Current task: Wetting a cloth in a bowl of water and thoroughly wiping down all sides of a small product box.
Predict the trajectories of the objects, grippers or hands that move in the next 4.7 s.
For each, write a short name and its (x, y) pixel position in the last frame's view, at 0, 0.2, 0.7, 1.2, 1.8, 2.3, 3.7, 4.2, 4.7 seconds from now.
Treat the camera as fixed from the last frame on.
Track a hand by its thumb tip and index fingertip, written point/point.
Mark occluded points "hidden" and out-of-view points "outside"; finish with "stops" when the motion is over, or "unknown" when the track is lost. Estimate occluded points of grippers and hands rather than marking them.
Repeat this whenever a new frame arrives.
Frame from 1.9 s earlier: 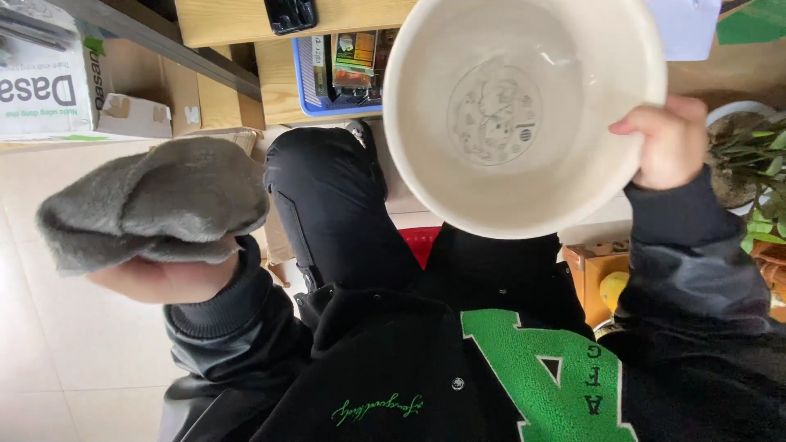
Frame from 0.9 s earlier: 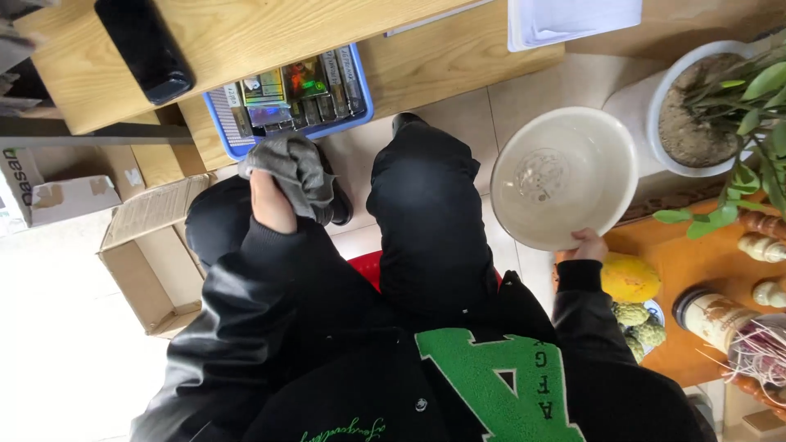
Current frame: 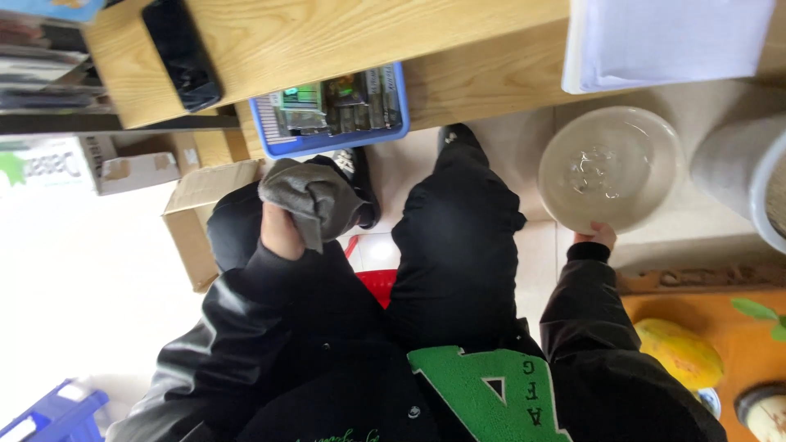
white plastic bowl: (610, 169) (612, 162) (585, 188) stops
gray cloth: (313, 196) (309, 195) (315, 189) (265, 135) (272, 117) (277, 119) (278, 91) (295, 76) (288, 75)
left hand: (298, 178)/(315, 171) (296, 175)/(311, 168) (271, 161)/(286, 152) (236, 113)/(252, 107) (204, 104)/(220, 104) (232, 132)/(201, 93) (187, 82)/(170, 77) (198, 104)/(208, 82) (182, 90)/(178, 71)
right hand: (594, 214)/(600, 208) (607, 200)/(605, 196) (570, 168)/(579, 148) (263, 72)/(253, 119) (325, 64)/(322, 6) (359, 93)/(379, 35) outside (395, 25)/outside (397, 5)/outside

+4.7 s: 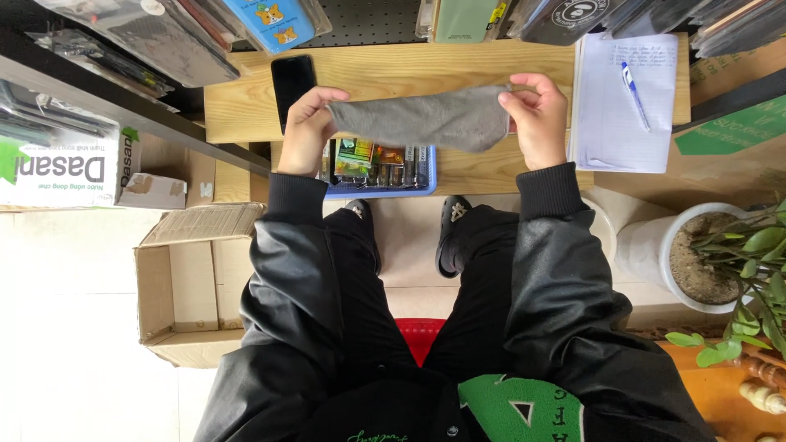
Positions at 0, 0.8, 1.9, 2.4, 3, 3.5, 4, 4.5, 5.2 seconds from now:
gray cloth: (420, 119) (419, 102) (409, 109) (414, 105) (414, 94) (414, 96) (415, 99) (417, 90) (418, 92)
left hand: (335, 114)/(349, 100) (375, 142)/(371, 127) (324, 82)/(324, 80) (330, 85)/(328, 89) (337, 126)/(352, 127) (380, 103)/(390, 91) (410, 128)/(404, 96) (403, 94)/(404, 65) (393, 143)/(397, 107)
right hand: (501, 94)/(509, 82) (470, 143)/(470, 126) (490, 91)/(498, 82) (501, 86)/(508, 86) (488, 117)/(486, 117) (439, 102)/(433, 97) (416, 132)/(419, 127) (405, 97)/(407, 68) (441, 137)/(440, 102)

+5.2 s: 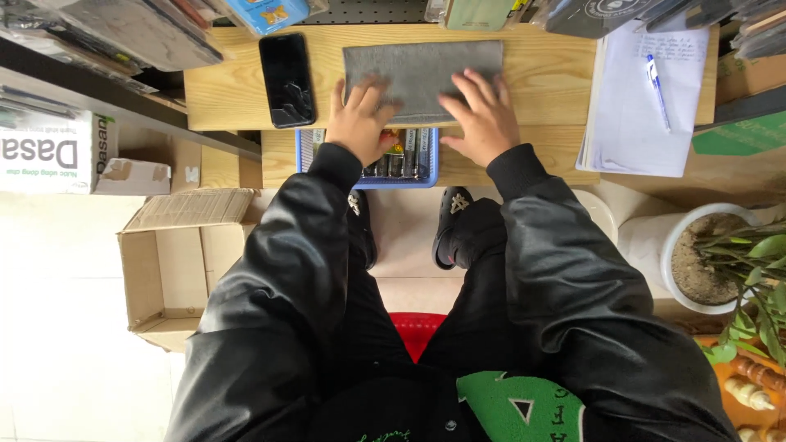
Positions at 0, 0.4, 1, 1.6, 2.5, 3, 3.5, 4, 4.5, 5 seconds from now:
gray cloth: (422, 81) (422, 85) (422, 82) (411, 103) (423, 84) (420, 87) (419, 88) (422, 118) (421, 129) (423, 139)
left hand: (393, 135)/(398, 97) (371, 132)/(369, 122) (359, 108)/(363, 106) (338, 84)/(329, 74) (355, 60)/(347, 33) (407, 93)/(377, 46) (354, 137)/(359, 102) (331, 91)/(324, 89) (367, 100)/(366, 98) (423, 128)/(417, 117)
right hand: (445, 130)/(447, 93) (467, 128)/(468, 125) (483, 108)/(477, 105) (502, 81)/(502, 81) (485, 54)/(489, 43) (429, 96)/(440, 56) (488, 124)/(490, 114) (526, 85)/(530, 74) (480, 99)/(488, 87) (432, 121)/(442, 94)

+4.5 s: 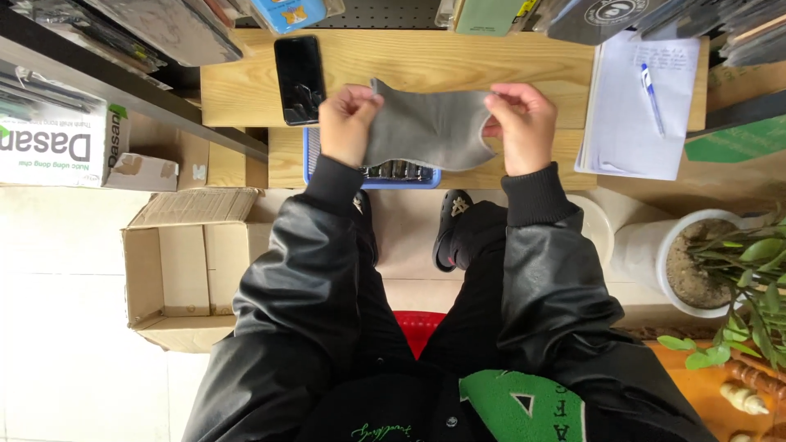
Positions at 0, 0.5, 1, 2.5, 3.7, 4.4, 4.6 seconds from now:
gray cloth: (430, 126) (432, 135) (435, 133) (409, 130) (430, 131) (420, 158) (425, 134)
left hand: (379, 98)/(378, 96) (432, 125)/(426, 114) (438, 130)/(431, 112) (389, 107)/(386, 101) (385, 127)/(387, 116) (430, 146)/(423, 149) (403, 116)/(399, 121)
right hand: (487, 98)/(494, 88) (441, 118)/(451, 92) (442, 118)/(454, 89) (444, 128)/(442, 129) (464, 113)/(482, 87) (429, 166)/(431, 133) (444, 132)/(445, 126)

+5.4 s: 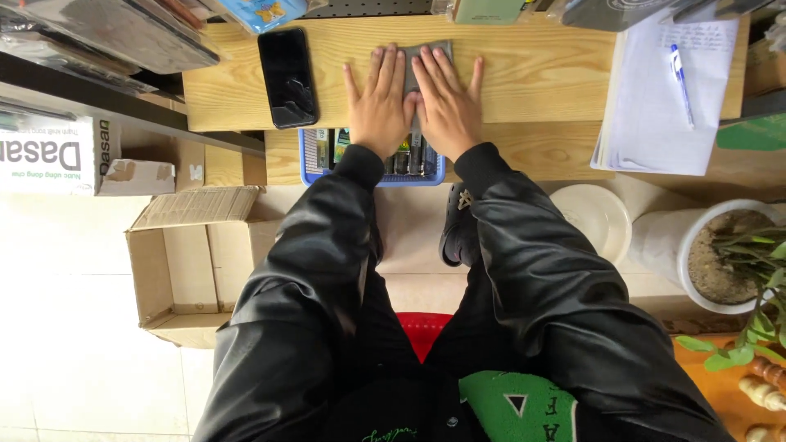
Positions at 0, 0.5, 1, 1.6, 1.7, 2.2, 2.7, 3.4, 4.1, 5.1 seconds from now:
gray cloth: (413, 80) (417, 83) (414, 84) (415, 86) (415, 86) (415, 86) (415, 86) (415, 86) (413, 84) (430, 151)
black smartphone: (287, 77) (287, 77) (287, 77) (287, 72) (282, 65) (272, 42) (281, 45) stops
left hand: (417, 93)/(402, 54) (415, 91)/(397, 46) (413, 89)/(397, 47) (315, 92)/(250, 62) (318, 83)/(240, 64) (299, 33)/(225, 30) (313, 50)/(226, 34) (334, 64)/(286, 46) (400, 82)/(375, 36) (401, 124)/(393, 122)
right hand: (416, 98)/(414, 60) (422, 95)/(435, 55) (409, 100)/(419, 58) (401, 109)/(410, 70) (403, 108)/(412, 71) (407, 111)/(413, 73) (399, 114)/(406, 82) (394, 115)/(398, 72) (416, 119)/(433, 62) (469, 153)/(455, 128)

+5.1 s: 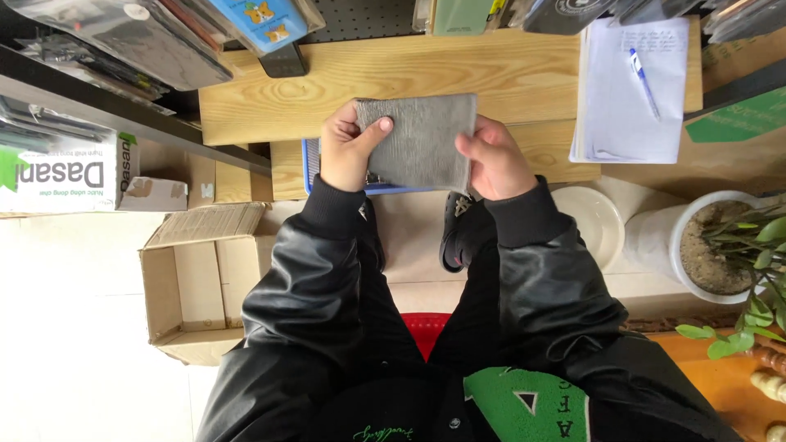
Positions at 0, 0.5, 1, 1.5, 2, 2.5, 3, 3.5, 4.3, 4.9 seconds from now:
gray cloth: (416, 141) (454, 105) (495, 86) (495, 90) (474, 99) (452, 109) (486, 87) (452, 114) (395, 164) (459, 124)
small green and black product box: hidden hidden hidden hidden (419, 119) (398, 129) (434, 142) (398, 126) (396, 134) (413, 153)
left hand: (390, 121)/(383, 119) (357, 132)/(364, 133) (385, 160)/(349, 142) (414, 170)/(389, 150) (370, 118)/(355, 74) (353, 126)/(344, 79) (380, 145)/(418, 125) (403, 161)/(388, 114) (361, 128)/(412, 122) (392, 134)/(430, 135)
right hand: (448, 137)/(436, 117) (497, 88)/(457, 79) (510, 80)/(499, 72) (523, 74)/(507, 68) (503, 86)/(476, 82) (463, 101)/(445, 107) (525, 73)/(499, 76) (465, 107)/(450, 112) (381, 219)/(365, 167) (471, 119)/(455, 84)

